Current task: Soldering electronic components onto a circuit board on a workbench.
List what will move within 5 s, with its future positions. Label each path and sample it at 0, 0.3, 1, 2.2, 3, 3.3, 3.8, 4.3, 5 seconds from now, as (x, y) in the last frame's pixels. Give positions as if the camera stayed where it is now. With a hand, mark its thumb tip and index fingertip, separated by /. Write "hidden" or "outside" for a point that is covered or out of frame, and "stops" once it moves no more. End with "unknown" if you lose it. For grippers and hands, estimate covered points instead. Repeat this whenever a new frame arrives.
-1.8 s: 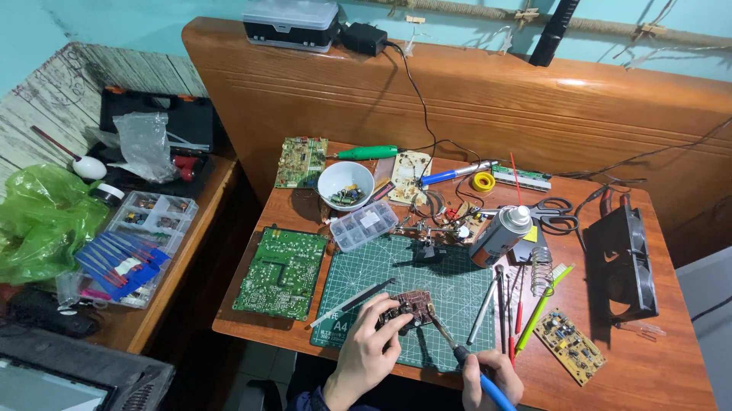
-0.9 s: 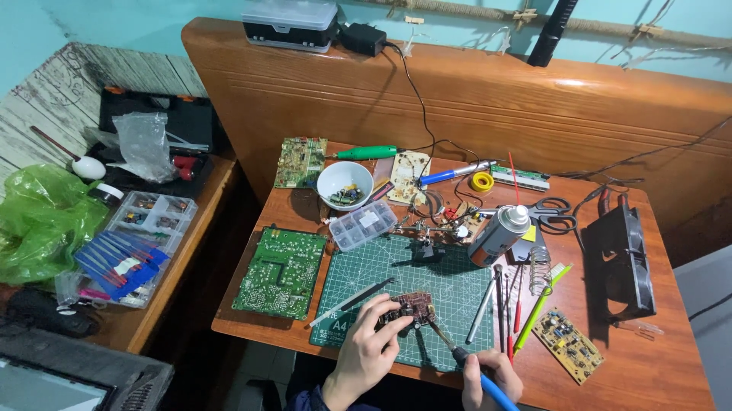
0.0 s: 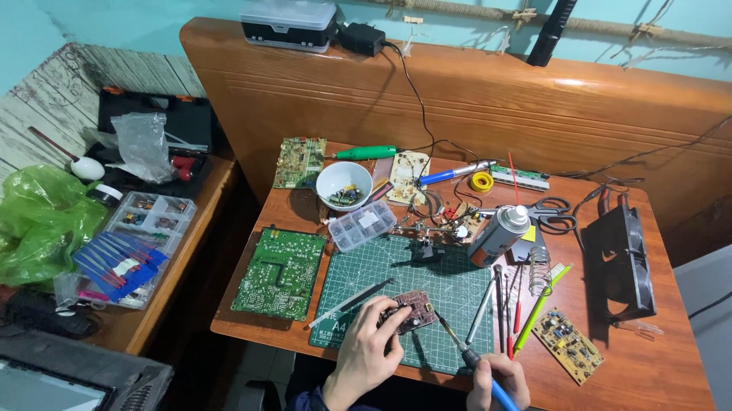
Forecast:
small brown circuit board: (407, 312) (407, 312) (414, 308) (423, 305) (421, 313) stops
blue-handled soldering iron with dark collar: (474, 362) (475, 362) (486, 364) (487, 364) (488, 364) (487, 365) (486, 364) (487, 368) (493, 354)
black tweezers: (366, 293) (366, 293) (366, 293) (366, 293) (366, 293) (366, 293) (374, 292) (384, 312) (377, 324)
left hand: (393, 335)/(407, 308) (403, 334)/(408, 310) (412, 321)/(412, 308) (416, 333)/(402, 286) (432, 348)/(407, 293) (430, 353)/(409, 303) (376, 295)/(371, 289) (380, 322)/(386, 306) (405, 332)/(378, 331)
right hand: (484, 357)/(479, 362) (485, 358)/(482, 362) (499, 360)/(494, 364) (503, 361)/(498, 360) (501, 361)/(497, 359) (501, 360)/(496, 360) (500, 359)/(496, 359) (505, 367)/(498, 360) (506, 350)/(490, 342)

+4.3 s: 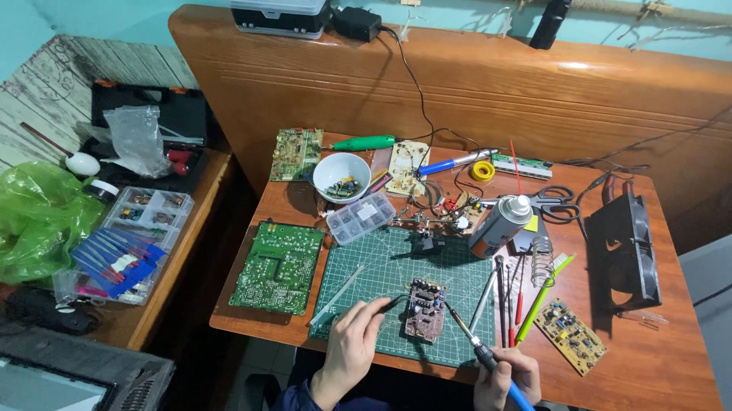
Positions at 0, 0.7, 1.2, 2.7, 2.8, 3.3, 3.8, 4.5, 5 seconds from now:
small brown circuit board: (424, 311) (424, 311) (413, 322) (410, 307) stops
blue-handled soldering iron with dark collar: (488, 361) (495, 347) (493, 328) (462, 360) (465, 360) (468, 352) (469, 349) (468, 349) (455, 352)
black tweezers: (384, 306) (377, 318) (394, 326) (392, 312) (392, 312) (376, 319) (382, 320) (383, 318) (361, 310)
left hand: (380, 316)/(386, 299) (406, 325)/(378, 324) (401, 352)/(403, 307) (416, 347)/(392, 311) (419, 347)/(392, 311) (373, 323)/(375, 320) (378, 322)/(383, 314) (379, 319)/(381, 319) (358, 312)/(360, 305)
right hand: (507, 360)/(500, 352) (508, 342)/(492, 335) (487, 328)/(490, 316) (465, 355)/(468, 361) (470, 354)/(473, 361) (474, 348)/(475, 354) (478, 344)/(477, 350) (479, 343)/(477, 349) (456, 345)/(461, 356)

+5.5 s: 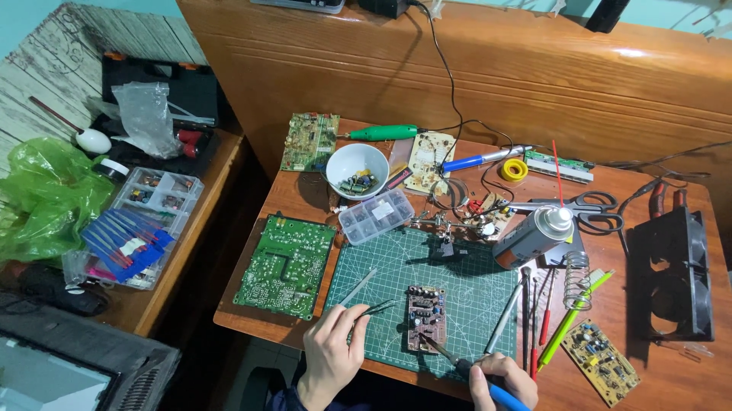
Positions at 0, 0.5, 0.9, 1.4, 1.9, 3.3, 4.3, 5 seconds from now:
black tweezers: (369, 312) (379, 319) (392, 323) (393, 323) (393, 326) stops
left hand: (365, 317)/(367, 308) (376, 324)/(378, 319) (390, 327)/(391, 323) (392, 328)/(392, 324) (392, 331)/(392, 324) (392, 334)/(392, 327) stops

